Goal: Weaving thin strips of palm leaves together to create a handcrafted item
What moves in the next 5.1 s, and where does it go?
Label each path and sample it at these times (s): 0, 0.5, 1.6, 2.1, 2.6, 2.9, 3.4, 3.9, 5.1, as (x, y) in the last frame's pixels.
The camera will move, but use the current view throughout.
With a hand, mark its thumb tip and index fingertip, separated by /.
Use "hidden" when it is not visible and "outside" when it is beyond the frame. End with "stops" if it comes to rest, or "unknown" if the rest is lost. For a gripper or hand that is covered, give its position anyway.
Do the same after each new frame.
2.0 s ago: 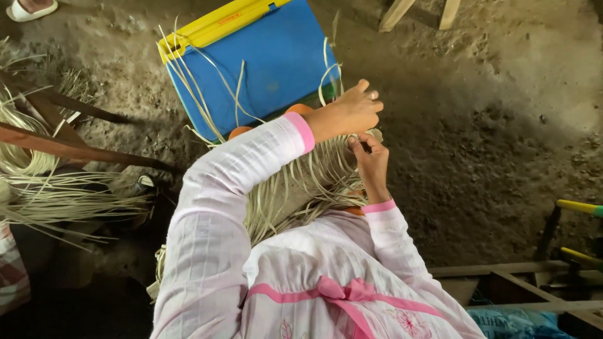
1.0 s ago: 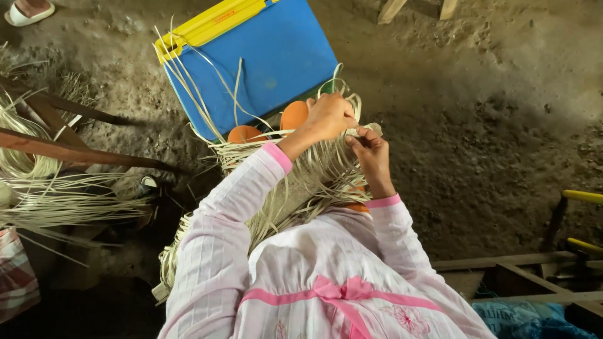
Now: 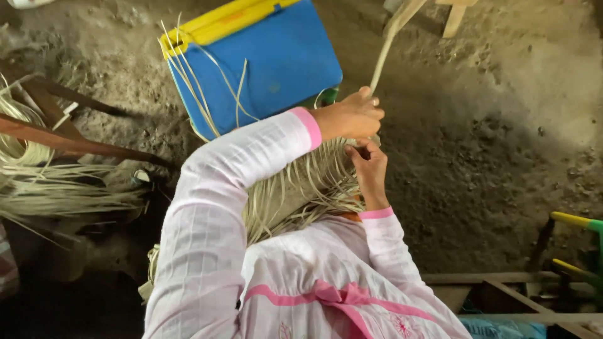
woven palm leaf piece: (290, 190) (289, 189) (288, 190) (283, 190) (284, 193) (284, 194) (289, 190) (287, 192) (275, 196)
left hand: (363, 130)/(361, 130) (374, 107)/(365, 109) (374, 112)/(358, 122) (363, 137)/(350, 137) (362, 139)/(353, 138) (360, 132)/(357, 136) (367, 129)/(360, 131) (360, 139)/(351, 142) (180, 80)/(201, 70)
right hand: (346, 148)/(352, 145) (347, 144)/(349, 146) (352, 140)/(351, 146) (355, 140)/(355, 143) (362, 137)/(358, 145) (360, 139)/(359, 139) (360, 139)/(360, 136) (363, 144)/(362, 141) (364, 146)/(361, 145)

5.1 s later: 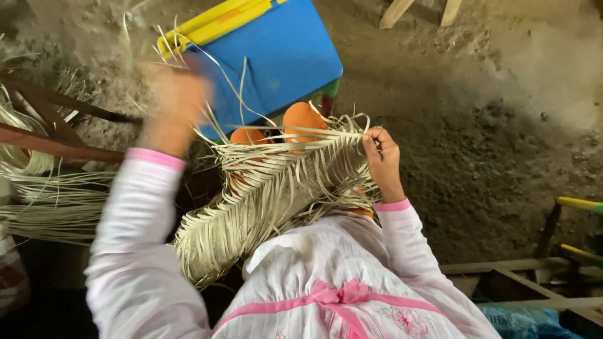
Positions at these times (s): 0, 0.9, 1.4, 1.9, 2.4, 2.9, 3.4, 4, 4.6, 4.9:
woven palm leaf piece: (278, 193) (293, 192) (295, 190) (295, 189) (299, 187) (298, 188) (295, 190) stops
left hand: (177, 82)/(197, 71) (356, 125)/(335, 130) (355, 125)/(337, 133) (352, 126)/(336, 133) (352, 136)/(355, 136) (355, 127)/(334, 134) (357, 127)/(331, 133) (338, 125)/(335, 133) (336, 125)/(333, 134) (332, 122)/(332, 128)
right hand: (365, 138)/(363, 137) (359, 134)/(361, 137) (352, 151)/(357, 151) (383, 144)/(386, 144) (395, 46)/(391, 55) (360, 128)/(357, 130) (360, 126)/(360, 126) (345, 131)/(358, 126) (349, 119)/(347, 125) (340, 119)/(345, 113)

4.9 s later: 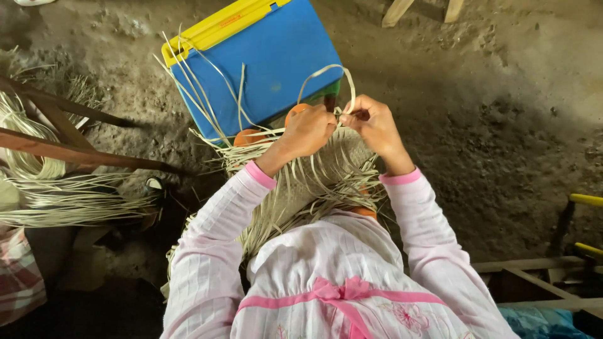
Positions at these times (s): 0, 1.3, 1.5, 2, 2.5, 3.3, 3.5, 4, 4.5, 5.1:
left hand: (332, 123)/(332, 129) (340, 126)/(335, 132) (342, 128)/(338, 133) (346, 130)/(344, 134) (332, 123)/(324, 131) (343, 121)/(333, 130) (342, 121)/(332, 131) (343, 120)/(333, 132) (344, 128)/(334, 133) (340, 127)/(332, 131)
right hand: (340, 120)/(345, 114) (346, 136)/(344, 141) (347, 135)/(347, 139) (365, 120)/(364, 119) (354, 115)/(353, 116) (342, 135)/(347, 136) (341, 135)/(346, 133) (352, 137)/(349, 137) (359, 125)/(356, 131) (357, 117)/(360, 125)

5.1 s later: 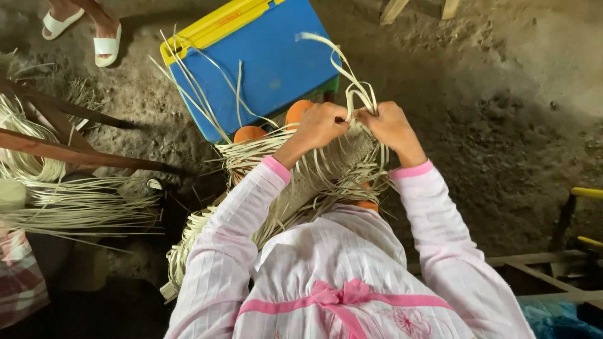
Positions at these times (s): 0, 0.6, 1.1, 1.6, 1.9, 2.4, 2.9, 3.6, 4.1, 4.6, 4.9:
left hand: (341, 125)/(333, 129) (341, 119)/(329, 128) (346, 122)/(334, 130) (347, 122)/(338, 129) (344, 118)/(339, 121) (345, 118)/(339, 125) (346, 108)/(335, 116) (369, 63)/(364, 65) (362, 122)/(355, 118) (362, 32)/(362, 32) (368, 109)/(365, 117)
right hand: (357, 116)/(361, 123) (359, 118)/(361, 119) (350, 134)/(354, 135) outside/(568, 129) (529, 191)/(493, 177) (505, 146)/(493, 161) (341, 125)/(345, 123) (344, 139)/(351, 134) stops

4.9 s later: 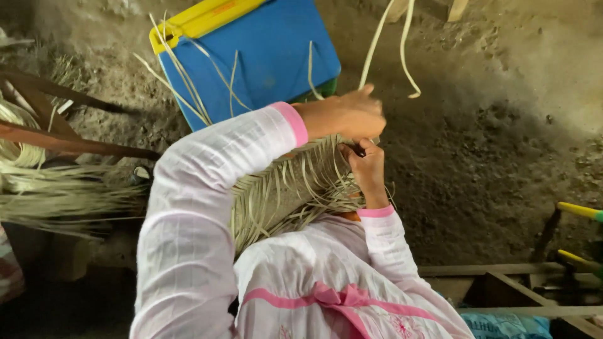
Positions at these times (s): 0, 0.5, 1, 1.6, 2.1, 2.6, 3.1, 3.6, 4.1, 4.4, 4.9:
left hand: (364, 117)/(361, 124) (359, 113)/(353, 119) (364, 90)/(365, 85) (374, 124)/(370, 134) (362, 119)/(359, 125) (358, 117)/(352, 125) (369, 119)/(354, 121) (355, 128)/(340, 128) (350, 126)/(339, 128) (351, 128)/(341, 130) (353, 123)/(347, 124)
right hand: (338, 146)/(343, 142) (341, 143)/(343, 145) (346, 146)/(347, 135) (352, 137)/(353, 138) (347, 136)/(348, 139) (345, 137)/(348, 136) (348, 133)/(347, 140) (348, 137)/(345, 143) (350, 135)/(348, 136) (353, 134)/(349, 136) (354, 136)/(353, 133)

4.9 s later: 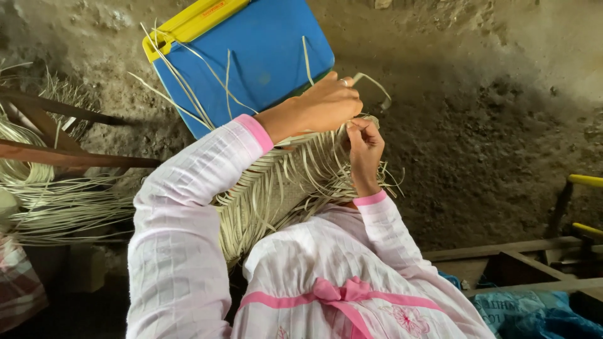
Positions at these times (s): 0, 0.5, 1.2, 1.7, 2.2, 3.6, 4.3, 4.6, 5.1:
left hand: (348, 113)/(342, 114) (361, 115)/(353, 116) (342, 111)/(337, 121) (302, 117)/(304, 120) (311, 123)/(307, 124) (332, 122)/(317, 125) (331, 130)/(328, 132) (328, 125)/(321, 126) (331, 124)/(311, 130)
right hand: (349, 126)/(347, 124) (349, 123)/(347, 125) (353, 126)/(350, 125) (353, 124)/(350, 126) (345, 124)/(343, 128) (338, 134)/(337, 139) (380, 102)/(373, 112) (374, 101)/(364, 99) (354, 113)/(351, 113)

